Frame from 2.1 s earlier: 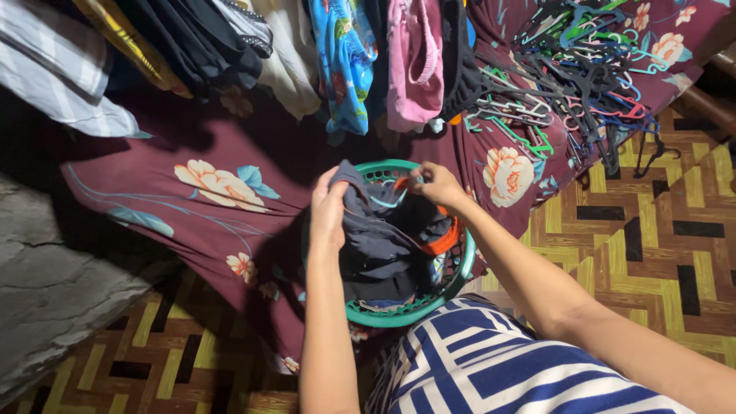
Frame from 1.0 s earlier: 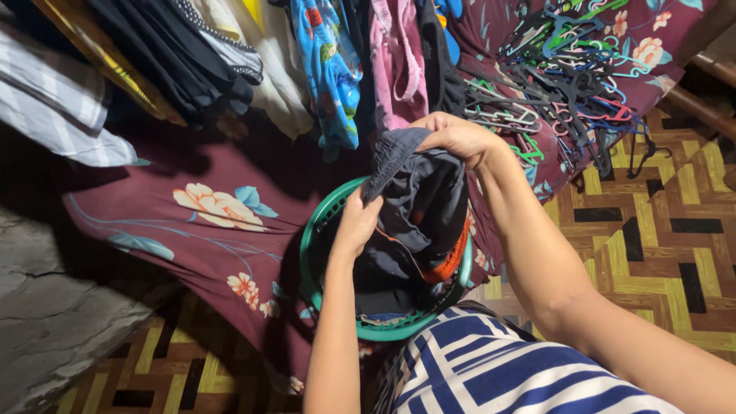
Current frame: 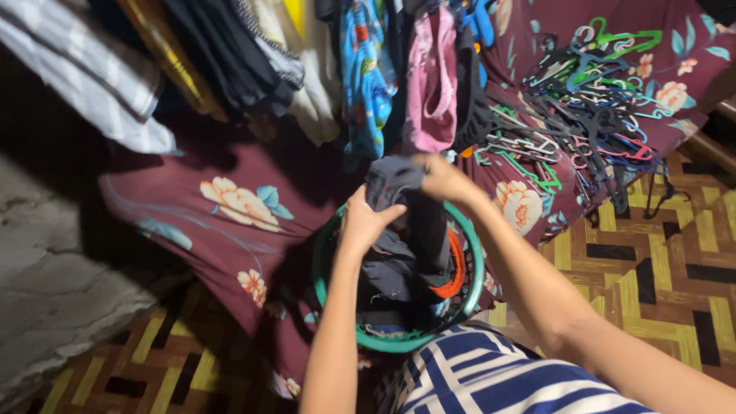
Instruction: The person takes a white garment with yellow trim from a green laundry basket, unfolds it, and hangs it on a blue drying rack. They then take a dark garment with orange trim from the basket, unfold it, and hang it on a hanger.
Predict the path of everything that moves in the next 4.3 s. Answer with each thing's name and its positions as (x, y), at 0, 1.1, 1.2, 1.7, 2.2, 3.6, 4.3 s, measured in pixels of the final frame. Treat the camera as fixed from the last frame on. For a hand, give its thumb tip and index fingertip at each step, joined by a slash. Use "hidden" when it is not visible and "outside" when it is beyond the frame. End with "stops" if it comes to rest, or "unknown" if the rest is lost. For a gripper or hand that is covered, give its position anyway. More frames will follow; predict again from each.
dark gray shorts with orange trim: (412, 230) (399, 243) (402, 243) (403, 221) (374, 227) (352, 229) (368, 224)
left hand: (398, 204)/(386, 191) (367, 195)/(374, 196) (379, 198)/(383, 197) (385, 215)/(383, 208) (326, 185)/(345, 180) (321, 202)/(335, 199) (344, 200)/(343, 204)
right hand: (405, 183)/(399, 175) (382, 189)/(375, 172) (391, 202)/(368, 168) (397, 174)/(383, 170) (393, 184)/(384, 173) (387, 213)/(376, 206) (387, 189)/(378, 188)

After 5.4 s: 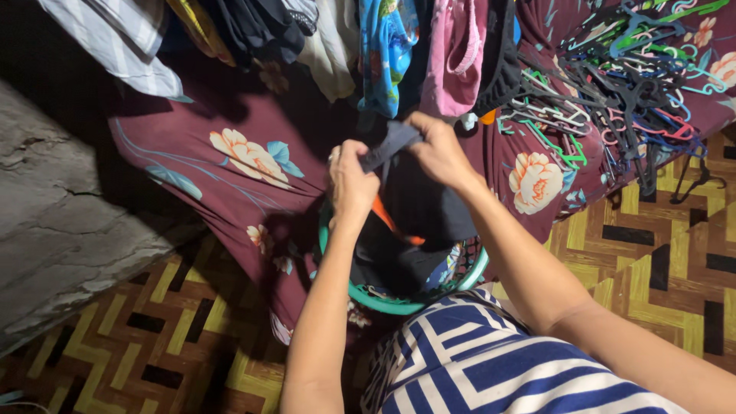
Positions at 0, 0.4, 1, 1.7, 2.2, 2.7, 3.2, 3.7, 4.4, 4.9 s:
dark gray shorts with orange trim: (414, 195) (428, 188) (417, 214) (425, 216) (420, 235) (438, 203) (410, 230) (405, 212) (411, 240) (406, 238)
left hand: (365, 169)/(363, 152) (373, 205)/(370, 195) (359, 182)/(367, 178) (381, 175)/(376, 187) (395, 177)/(405, 184) (409, 218)/(410, 202) (371, 178)/(363, 173) (382, 166)/(376, 152) (384, 198)/(381, 191) (364, 187)/(365, 182)
right hand: (406, 144)/(403, 137) (425, 118)/(419, 103) (439, 154)/(443, 135) (435, 143)/(436, 151) (408, 176)/(396, 152) (421, 156)/(417, 143) (420, 168)/(417, 167) (392, 217)/(395, 216) (397, 204)/(390, 196) (408, 211)/(406, 209)

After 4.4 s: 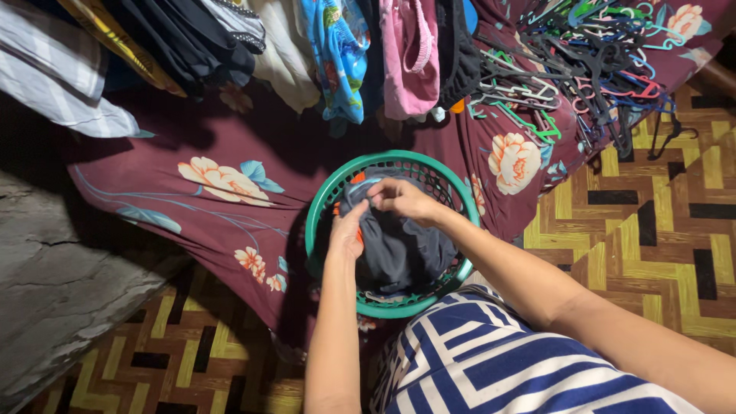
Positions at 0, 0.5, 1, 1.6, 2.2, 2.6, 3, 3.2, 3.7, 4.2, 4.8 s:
dark gray shorts with orange trim: (400, 239) (395, 237) (393, 234) (404, 236) (407, 236) (400, 226) (402, 226) (406, 231) (405, 218) (377, 208) (399, 229)
left hand: (367, 201)/(364, 194) (346, 194)/(347, 188) (356, 184)/(356, 176) (389, 194)/(384, 176) (381, 188)/(382, 179) (354, 176)/(373, 167) (364, 184)/(375, 177) (379, 192)/(387, 183) (357, 185)/(354, 179) (283, 189)/(289, 182) (373, 146)/(375, 150)
right hand: (381, 206)/(373, 198) (395, 210)/(392, 208) (379, 203)/(372, 194) (381, 190)/(374, 179) (386, 182)/(377, 181) (396, 208)/(391, 211) (401, 186)/(396, 188) (398, 194)/(388, 199) (423, 162)/(406, 161) (446, 145)/(442, 146) (356, 169)/(344, 124)

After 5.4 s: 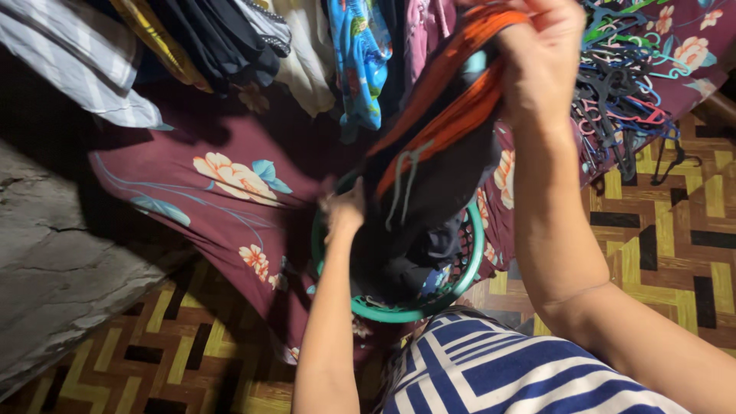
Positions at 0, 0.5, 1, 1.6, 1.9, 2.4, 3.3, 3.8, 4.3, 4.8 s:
dark gray shorts with orange trim: (437, 149) (401, 175) (370, 138) (357, 151) (363, 152) (527, 111) (531, 139) (520, 132) (582, 48) (578, 57)
left hand: (359, 182)/(356, 182) (297, 182)/(277, 170) (210, 138)/(225, 116) (250, 116)/(234, 76) (299, 114)/(285, 74) (479, 91)/(456, 21) (438, 88)/(451, 57) (458, 79)/(470, 58) outside outside
right hand: (499, 20)/outside (487, 79)/(476, 62) (556, 51)/(543, 41) (479, 97)/(497, 98) (465, 103)/(474, 112) (661, 101)/(673, 106) (662, 151)/(666, 159) (621, 112)/(622, 120) (557, 101)/(553, 105) (524, 128)/(521, 133)

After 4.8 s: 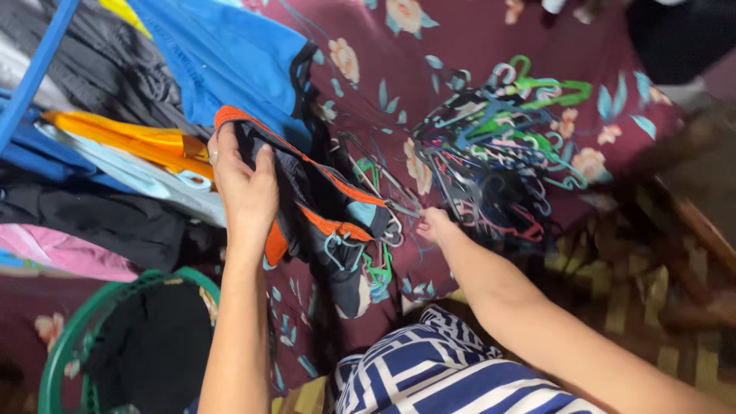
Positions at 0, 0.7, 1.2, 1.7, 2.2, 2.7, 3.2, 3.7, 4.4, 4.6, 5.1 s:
dark gray shorts with orange trim: (316, 207) (359, 184) (428, 95) (504, 119) (519, 105) (458, 130) (445, 130) (476, 94) (421, 127) (422, 127) (438, 116)
dark gray plastic hanger: hidden (458, 111) (649, 29) (555, 39) (527, 19) (525, 52) (488, 65) outside (427, 63) (422, 67) (446, 53)
left hand: (266, 150)/(240, 120) (303, 114)/(266, 72) outside (520, 46)/(510, 14) (492, 25)/(485, 39) (408, 79)/(411, 40) (419, 75)/(426, 42) (467, 4)/outside (384, 68)/(384, 45) (373, 86)/(372, 67) (385, 88)/(369, 63)
right hand: (418, 208)/(420, 210) (528, 73)/(518, 85) outside outside (596, 15)/(578, 31) (563, 42)/(561, 45) (499, 59)/(502, 56) (532, 57)/(540, 48) (504, 83)/(501, 67) (510, 70)/(492, 60) (493, 58)/(491, 33)

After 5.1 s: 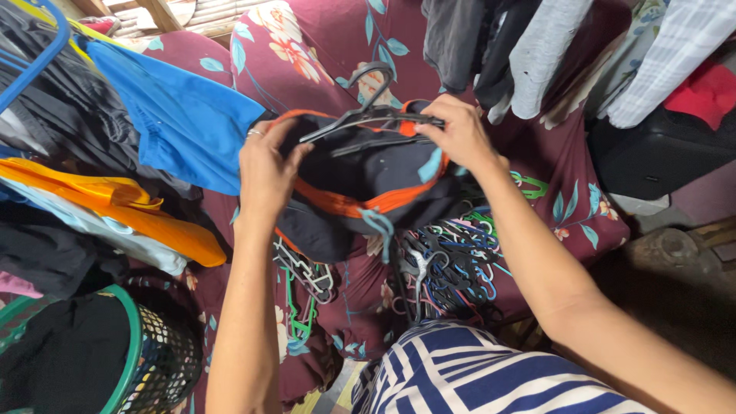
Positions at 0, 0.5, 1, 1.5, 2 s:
dark gray shorts with orange trim: (357, 178) (404, 153) (422, 148) (404, 144) (389, 131)
dark gray plastic hanger: (370, 123) (404, 81) (419, 79) (385, 75) (371, 61)
left hand: (304, 146)/(290, 121) (307, 152)/(315, 95) (355, 115)/(343, 89) (307, 109)/(299, 91) (298, 101)/(285, 86)
right hand: (420, 133)/(419, 112) (462, 93)/(455, 63) (476, 96)/(475, 66) (514, 65)/(511, 40) (471, 75)/(468, 49)

